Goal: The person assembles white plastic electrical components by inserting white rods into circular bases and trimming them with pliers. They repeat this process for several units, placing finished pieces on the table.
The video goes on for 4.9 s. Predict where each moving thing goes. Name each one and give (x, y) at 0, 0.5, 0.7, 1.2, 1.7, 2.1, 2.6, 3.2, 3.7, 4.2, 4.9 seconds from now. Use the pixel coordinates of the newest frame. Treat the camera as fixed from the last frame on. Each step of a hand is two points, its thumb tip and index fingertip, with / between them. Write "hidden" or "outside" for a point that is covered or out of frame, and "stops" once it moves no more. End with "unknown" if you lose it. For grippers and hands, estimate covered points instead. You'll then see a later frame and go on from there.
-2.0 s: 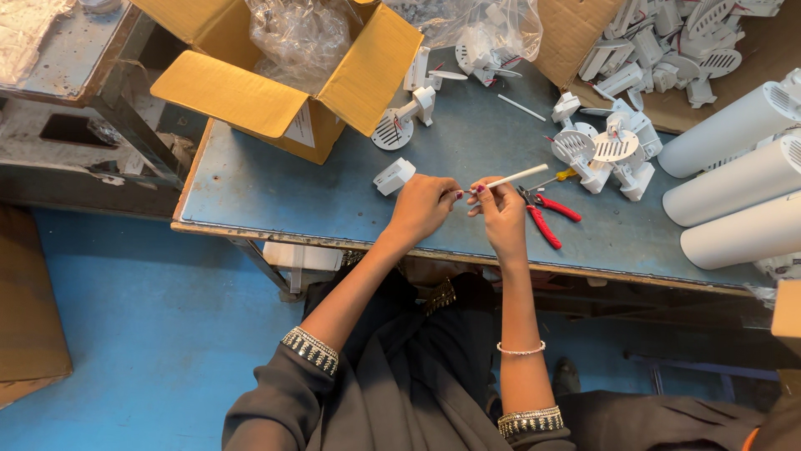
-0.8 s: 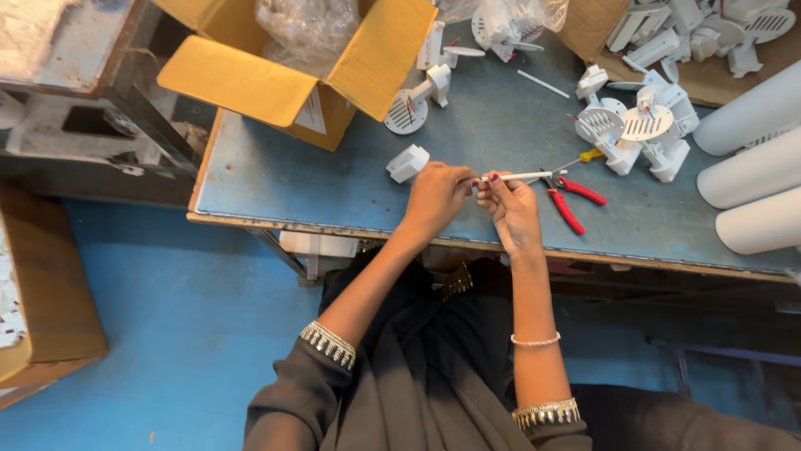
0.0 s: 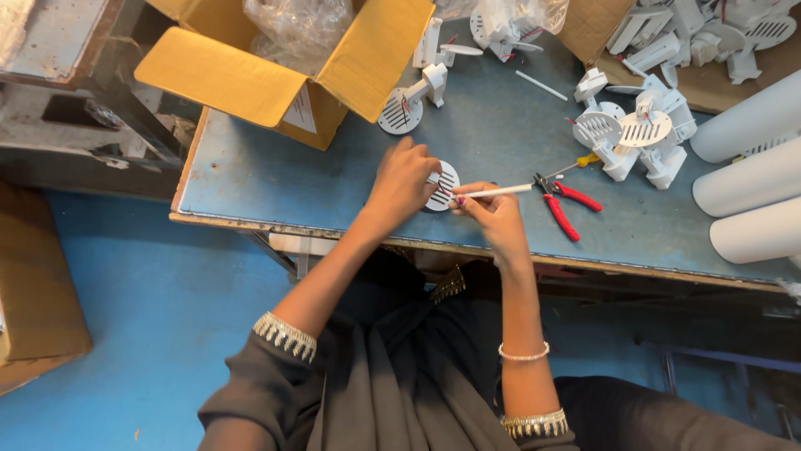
white slotted disc component with adapter: (436, 184) (413, 179) (402, 188) stops
thin white rod: (493, 192) (466, 179) (452, 172) (457, 188) (445, 173) (450, 174) (433, 184) (434, 178) (438, 187) (423, 175) (431, 178)
left hand: (432, 185)/(437, 172) (415, 202)/(404, 177) (409, 204)/(390, 186) (412, 205)/(390, 188) stops
right hand: (462, 197)/(456, 190) (436, 183)/(430, 179) (417, 184)/(415, 185) (421, 190)/(424, 191) (421, 179)/(420, 181) (424, 189)/(421, 190) (402, 184)/(412, 195) (414, 186)/(418, 185) (427, 187)/(425, 185) (408, 180)/(413, 192) (418, 183)/(417, 183)

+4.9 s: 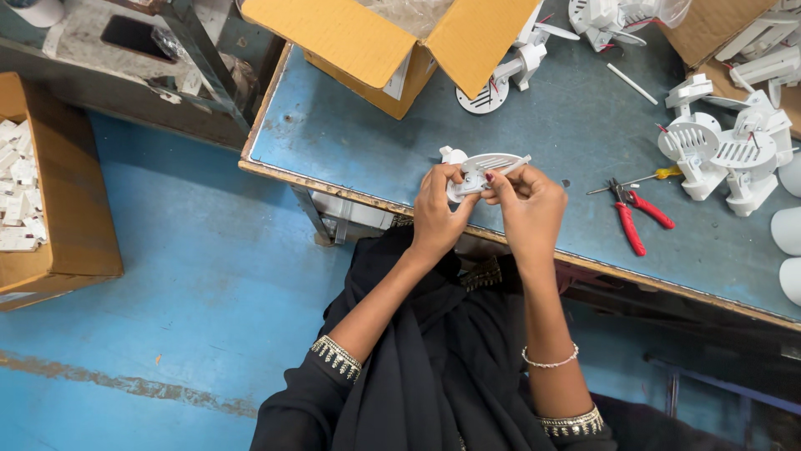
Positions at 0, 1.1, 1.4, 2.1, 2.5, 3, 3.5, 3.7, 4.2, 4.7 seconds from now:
white slotted disc component with adapter: (476, 173) (475, 174) (476, 176) (483, 182) (481, 181) (481, 183) (470, 186) (482, 187) (491, 180) (734, 78)
thin white rod: (508, 170) (512, 183) (511, 187) (522, 192) (513, 202) (509, 199) (496, 201) (497, 201) (509, 197) hidden
left hand: (478, 193)/(457, 177) (478, 193)/(460, 175) (477, 197)/(459, 179) (484, 200)/(468, 184) (481, 201)/(467, 185) (480, 203)/(467, 186) (476, 204)/(463, 182) (491, 218)/(491, 194) (502, 203)/(505, 192) (740, 94)/(732, 89)
right hand: (493, 173)/(491, 173) (486, 185)/(487, 182) (504, 185)/(499, 179) (507, 191)/(502, 189) (496, 203)/(496, 188) (503, 199)/(502, 192) (521, 202)/(514, 201) (518, 199)/(513, 196) (538, 191)/(533, 197) (683, 205)/(661, 217)

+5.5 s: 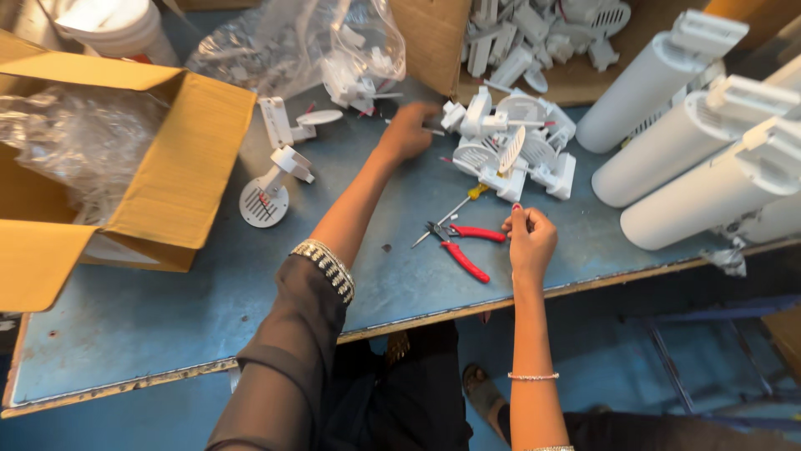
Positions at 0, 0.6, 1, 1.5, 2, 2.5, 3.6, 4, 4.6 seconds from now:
thin white rod: (428, 130) (385, 100) (369, 102) (355, 186) (387, 256) (412, 239) (384, 357) (388, 365) (380, 366)
white slotted disc component with adapter: (270, 189) (270, 189) (270, 189) (270, 189) (270, 189) (280, 181) (332, 432) (339, 424) (343, 424)
white slotted disc component with sleeved wires: (350, 83) (350, 83) (352, 77) (343, 156) (320, 193) (320, 193) (320, 193) hidden hidden
left hand: (434, 123)/(443, 105) (396, 107)/(386, 74) (389, 73)/(389, 78) (378, 172)/(378, 158) (392, 210)/(402, 206) (281, 192)/(286, 186) (333, 404)/(344, 400) (339, 406)/(351, 402) (345, 409)/(354, 400)
right hand: (517, 206)/(509, 223) (515, 198)/(508, 216) (516, 196)/(507, 214) (519, 193)/(510, 209) (393, 246)/(387, 241) (414, 242)/(408, 236) (390, 362)/(385, 362) (390, 366)/(386, 365) (379, 365)/(378, 364)

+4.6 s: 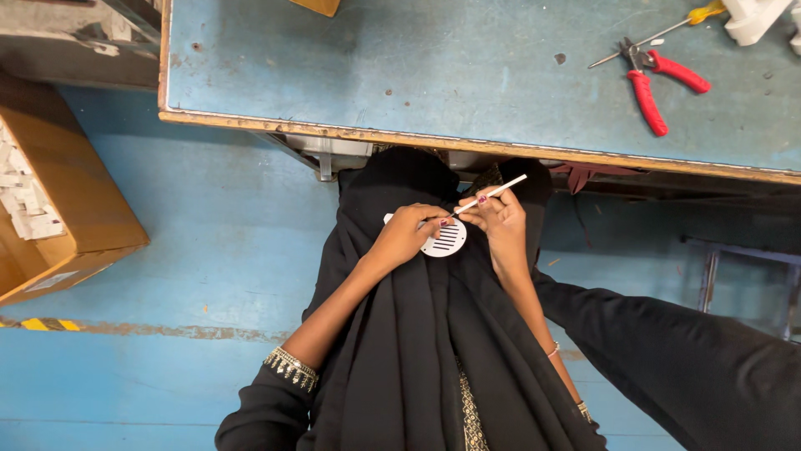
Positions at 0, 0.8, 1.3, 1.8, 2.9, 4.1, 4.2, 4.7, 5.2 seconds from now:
thin white rod: (491, 194) (484, 197) (492, 203) (490, 199) (473, 205) (444, 211) (442, 221) (434, 223) (432, 227)
white slotted disc component with adapter: (438, 234) (438, 238) (436, 236) (436, 235) (432, 234) (412, 229) (408, 227) (411, 229) (412, 233)
left hand: (440, 223)/(448, 219) (443, 224)/(448, 223) (443, 225)/(447, 223) (442, 224)/(447, 222) (433, 246)/(436, 221) (422, 236)/(404, 222) (421, 235)/(399, 219) (418, 236)/(403, 219) (419, 241)/(407, 222)
right hand: (483, 195)/(479, 194) (474, 203)/(470, 202) (479, 207)/(475, 203) (478, 202)/(474, 200) (458, 217)/(456, 211) (421, 223)/(420, 231) (421, 226)/(416, 226) (411, 231)/(413, 231) (428, 223)/(430, 228)

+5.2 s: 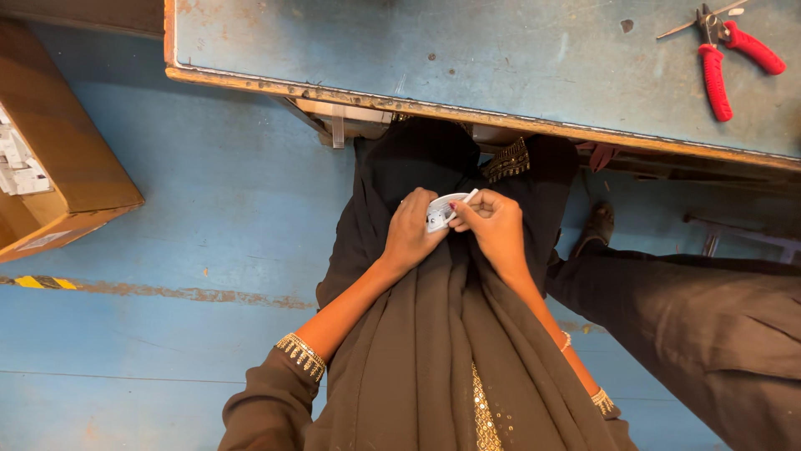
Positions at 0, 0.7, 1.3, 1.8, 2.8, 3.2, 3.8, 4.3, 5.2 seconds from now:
thin white rod: (461, 205) (467, 203) (459, 207) (462, 203) (484, 204) (510, 200) (536, 196) (560, 128) (573, 85)
white slotted disc component with adapter: (441, 212) (445, 205) (444, 204) (446, 205) (460, 201) (488, 203) (511, 193) (533, 118) (529, 51)
left hand: (445, 219)/(434, 200) (449, 213)/(434, 197) (448, 213)/(434, 196) (449, 214)/(436, 196) (468, 222)/(465, 199) (500, 226)/(501, 195) (514, 222)/(516, 184) (525, 147)/(525, 116) (505, 99)/(557, 38)
right hand: (457, 202)/(457, 207) (451, 209)/(450, 209) (448, 208)/(447, 210) (454, 207)/(452, 206) (481, 211)/(474, 203) (500, 205)/(495, 202) (528, 203)/(518, 192) (550, 141)/(541, 135) (569, 84)/(565, 73)

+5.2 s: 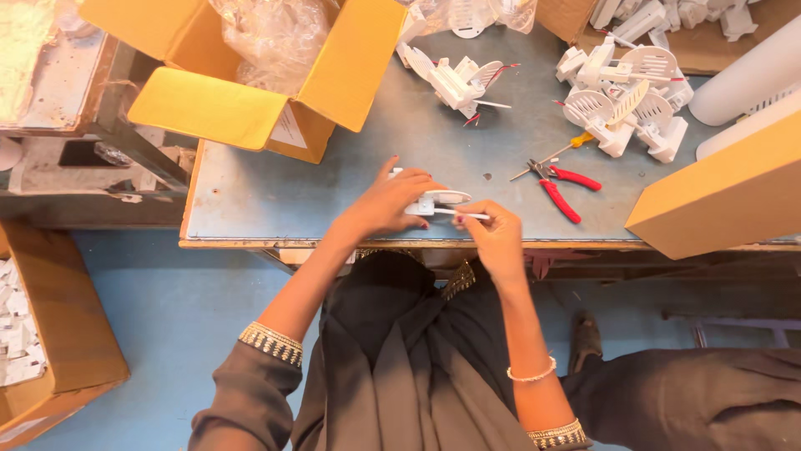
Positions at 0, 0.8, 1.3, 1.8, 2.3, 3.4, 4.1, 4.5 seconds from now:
thin white rod: (466, 214) (478, 210) (474, 210) (474, 213) (476, 213) (470, 204) (479, 193) (482, 191)
red-handled cutting pliers: (558, 184) (558, 184) (564, 186) (482, 256) (477, 250) (485, 240) (498, 221) (504, 216)
left hand: (422, 230)/(445, 189) (467, 213)/(467, 209) (465, 214)/(462, 215) (465, 214)/(461, 216) (464, 216)/(462, 216) (462, 206)/(464, 206) (468, 199)/(467, 201) (471, 197)/(470, 196)
right hand: (463, 214)/(458, 208) (544, 200)/(584, 157) (569, 190)/(572, 177) (476, 270)/(464, 265) (468, 267)/(458, 258) (474, 242)/(473, 261) (485, 229)/(503, 228) (502, 224)/(514, 222)

